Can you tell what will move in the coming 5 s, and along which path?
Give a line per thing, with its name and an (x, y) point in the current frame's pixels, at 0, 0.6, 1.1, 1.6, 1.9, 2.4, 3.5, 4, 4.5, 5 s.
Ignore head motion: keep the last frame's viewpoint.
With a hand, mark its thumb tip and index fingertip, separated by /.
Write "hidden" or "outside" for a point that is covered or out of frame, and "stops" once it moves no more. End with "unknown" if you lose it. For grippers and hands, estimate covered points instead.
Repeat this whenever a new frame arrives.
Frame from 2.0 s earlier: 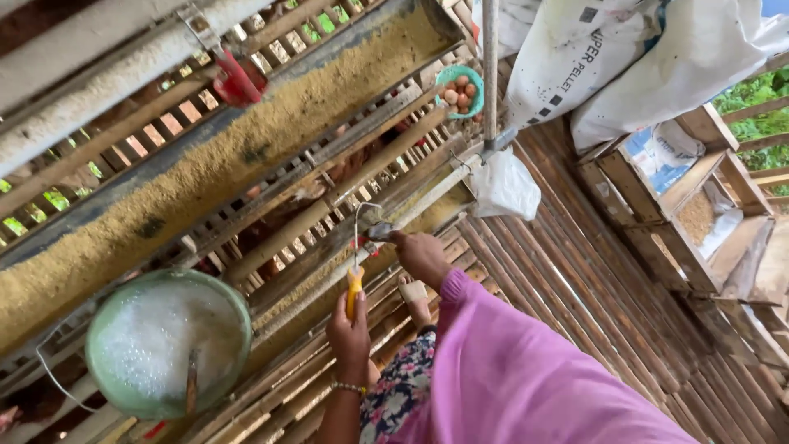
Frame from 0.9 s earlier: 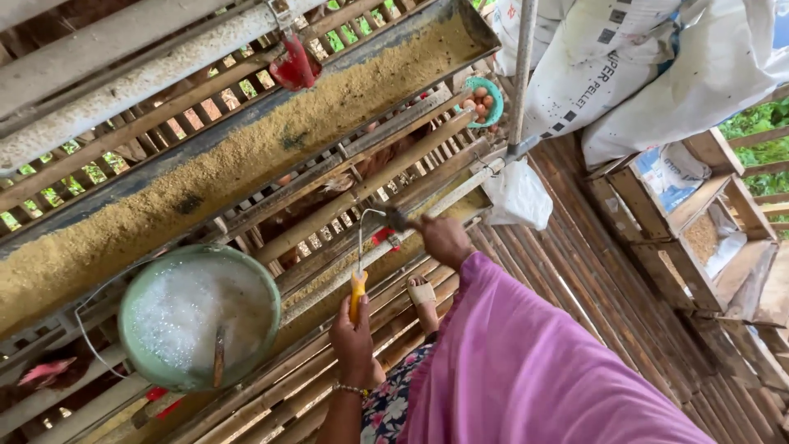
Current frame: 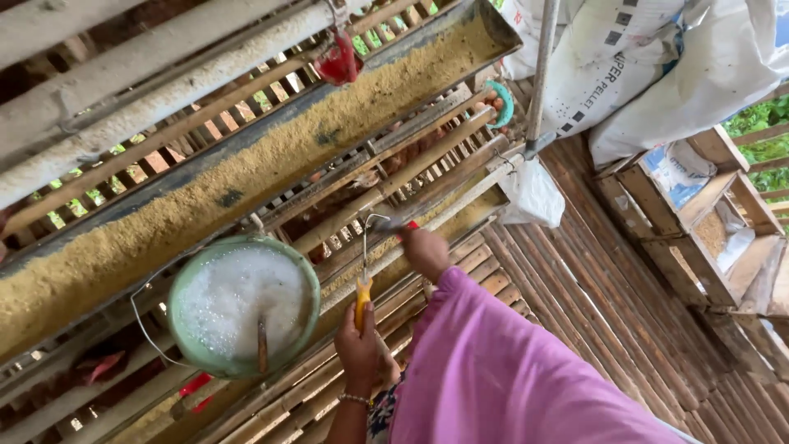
yellow-handled paint roller frame: (364, 282) (366, 272) (365, 275) (362, 285) (352, 293) (337, 308) (352, 302) (327, 322) (311, 329) (309, 327)
flat paintbrush: (392, 228) (416, 214) (395, 229) (388, 250) (391, 222) (355, 249) (417, 212) (368, 267) (343, 257) (342, 266)
left hand: (371, 309)/(369, 302) (375, 299)/(369, 293) (375, 298)/(368, 292) (373, 306)/(369, 301) (366, 316)/(363, 313) (353, 330)/(350, 325) (368, 325)/(364, 322) (342, 350)/(336, 343) (327, 356)/(324, 348) (328, 353)/(324, 345)
right hand: (399, 245)/(378, 227) (419, 242)/(410, 244) (405, 250)/(393, 265) (402, 262)/(385, 253) (406, 248)/(410, 241) (381, 266)/(390, 273) (422, 232)/(421, 225) (380, 276)/(373, 274) (375, 261)/(355, 255) (359, 271)/(353, 262)

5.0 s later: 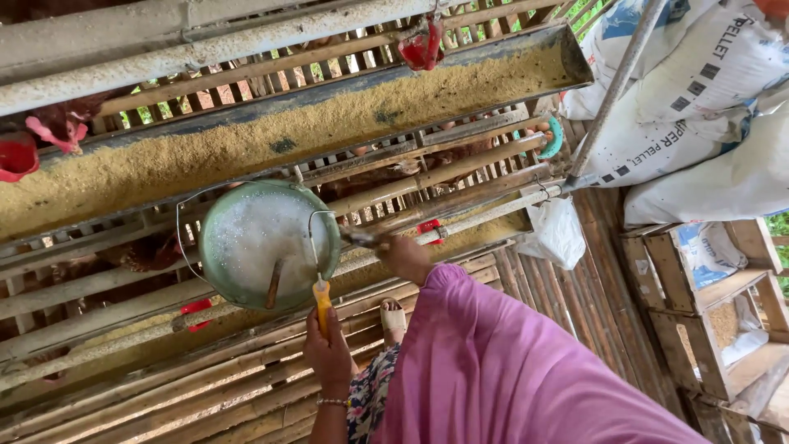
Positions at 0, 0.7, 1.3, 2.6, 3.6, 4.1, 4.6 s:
yellow-handled paint roller frame: (320, 285) (335, 285) (337, 288) (323, 284) (355, 280) (376, 273) (370, 260)
flat paintbrush: (364, 241) (373, 248) (429, 230) (357, 245) (375, 247) (438, 224) (416, 214)
left hand: (331, 313)/(328, 306) (343, 319)/(341, 314) (346, 318)/(340, 308) (335, 312)/(332, 306) (361, 309)/(359, 303) (379, 294)/(375, 290) (375, 288)/(372, 286)
right hand: (378, 250)/(374, 240) (394, 269)/(389, 269) (439, 248)/(434, 239) (369, 254)/(340, 240) (404, 257)/(397, 258) (453, 243)/(447, 226) (425, 240)/(423, 230)

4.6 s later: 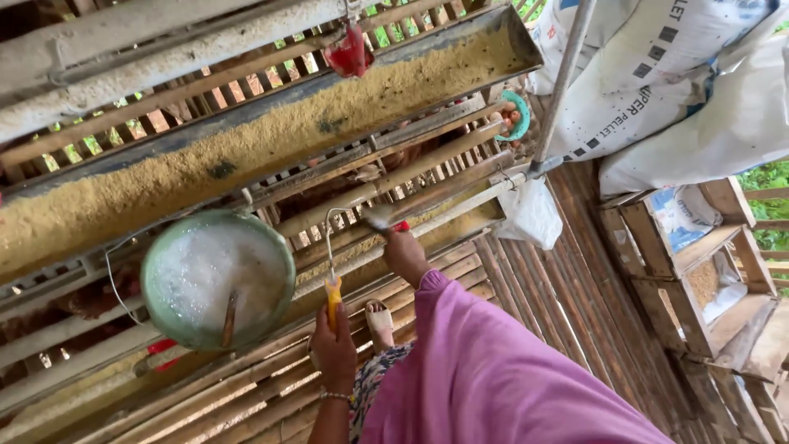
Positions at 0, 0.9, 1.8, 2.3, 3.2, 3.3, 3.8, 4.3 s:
yellow-handled paint roller frame: (333, 281) (325, 291) (283, 302) (269, 319) (308, 291) (330, 282) (401, 237) (431, 231)
flat paintbrush: (380, 222) (432, 213) (384, 237) (345, 254) (439, 208) (431, 205) (497, 170) (480, 181)
left hand: (341, 311)/(339, 307) (334, 319)/(334, 314) (288, 334)/(289, 324) (271, 344)/(275, 335) (314, 319)/(311, 309) (335, 310)/(332, 301) (408, 264)/(399, 257) (440, 255)/(432, 249)
right hand: (392, 248)/(390, 237) (443, 218)/(432, 222) (375, 268)/(370, 265) (348, 270)/(343, 271) (439, 230)/(429, 217) (433, 228)/(430, 229) (500, 193)/(495, 187) (494, 200)/(483, 191)

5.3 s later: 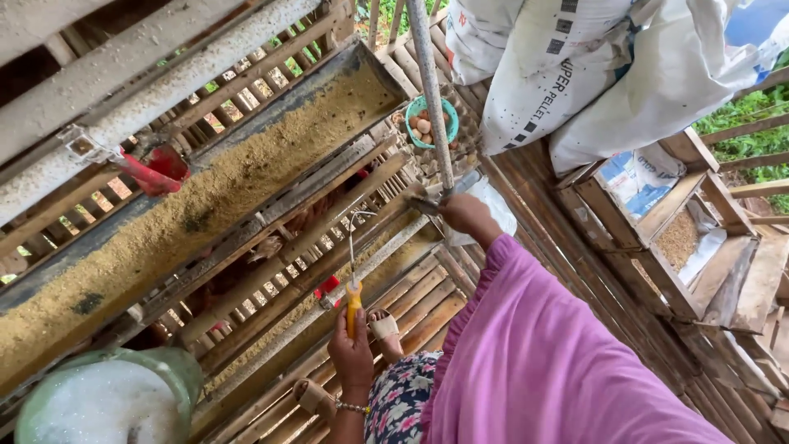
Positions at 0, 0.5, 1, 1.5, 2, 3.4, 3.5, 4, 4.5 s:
yellow-handled paint roller frame: (354, 286) (344, 290) (334, 301) (307, 338) (269, 368) outside outside (190, 425) (240, 354)
flat paintbrush: (425, 205) (412, 213) (346, 273) (323, 293) (288, 312) (146, 340) (176, 295) (248, 254) (297, 204)
left hand: (362, 315)/(356, 305) (355, 318)/(350, 308) (345, 330)/(342, 321) (317, 361)/(321, 355) (280, 397)/(284, 386) outside outside outside (261, 389)/(271, 377)
right hand: (437, 209)/(438, 219) (421, 236)/(417, 244) (368, 269)/(362, 269) (345, 295)/(340, 298) (314, 319)/(316, 320) (181, 353)/(172, 340) (216, 320)/(203, 312) (277, 271)/(265, 268) (335, 229)/(322, 219)

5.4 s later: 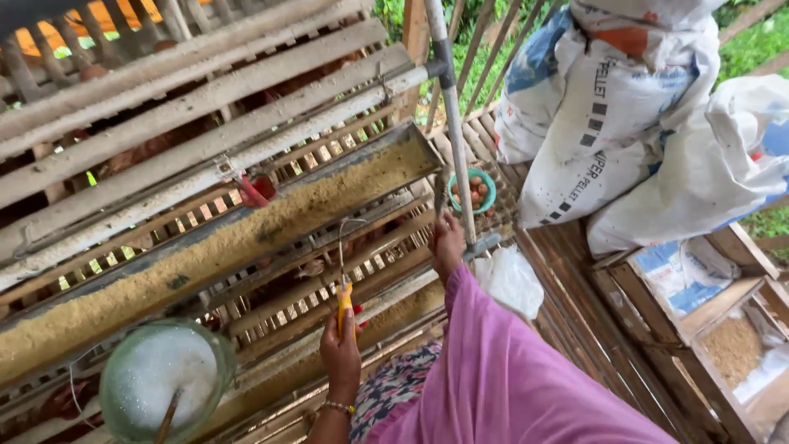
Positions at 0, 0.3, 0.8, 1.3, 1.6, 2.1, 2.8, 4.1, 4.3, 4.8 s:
yellow-handled paint roller frame: (344, 287) (343, 294) (312, 317) (253, 348) (233, 368) (193, 388) (179, 397) (156, 410) (153, 421) outside
flat paintbrush: (440, 197) (382, 224) (373, 223) (326, 254) (354, 234) (311, 264) (278, 266) (302, 269) (230, 300) (199, 364)
left hand: (349, 317)/(354, 310) (350, 318)/(354, 312) (319, 341)/(325, 336) (258, 376)/(273, 378) (237, 394)/(255, 402) (197, 411)/(216, 426) (179, 423)/(199, 419) (158, 437)/(175, 425) outside/(161, 426) outside
right hand: (435, 229)/(440, 214) (395, 261)/(391, 245) (365, 250)/(372, 234) (337, 287)/(335, 268) (347, 259)/(352, 243) (308, 296)/(310, 278) (290, 294)/(288, 279) (294, 299)/(304, 282) (238, 326)/(239, 308) (215, 368)/(225, 369)

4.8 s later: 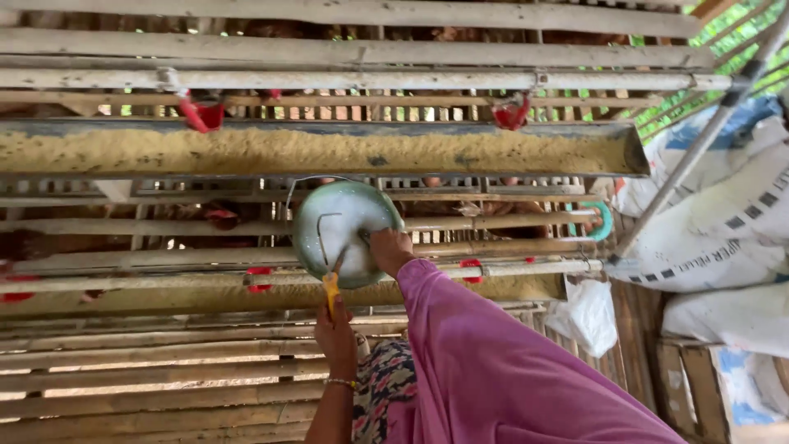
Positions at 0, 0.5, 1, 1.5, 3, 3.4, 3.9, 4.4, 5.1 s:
yellow-handled paint roller frame: (330, 276) (325, 274) (340, 278) (353, 285) (349, 285) (344, 284) (348, 284) (340, 267) (345, 283)
flat paintbrush: (366, 236) (377, 232) (384, 251) (370, 249) (372, 266) (374, 261) (371, 248) (385, 251) (365, 264)
left hand: (337, 298)/(343, 302) (333, 293)/(331, 296) (345, 299)/(341, 300) (355, 303)/(354, 310) (343, 303)/(343, 306) (334, 299)/(340, 306) (337, 300)/(344, 308) (332, 284)/(338, 294) (332, 298)/(337, 308)
right hand: (381, 245)/(382, 251) (388, 237)/(393, 238) (405, 269)/(404, 266) (389, 278)/(381, 264) (398, 299)/(388, 283) (393, 284)/(382, 272) (393, 278)/(384, 258) (406, 284)/(398, 268) (390, 290)/(379, 272)

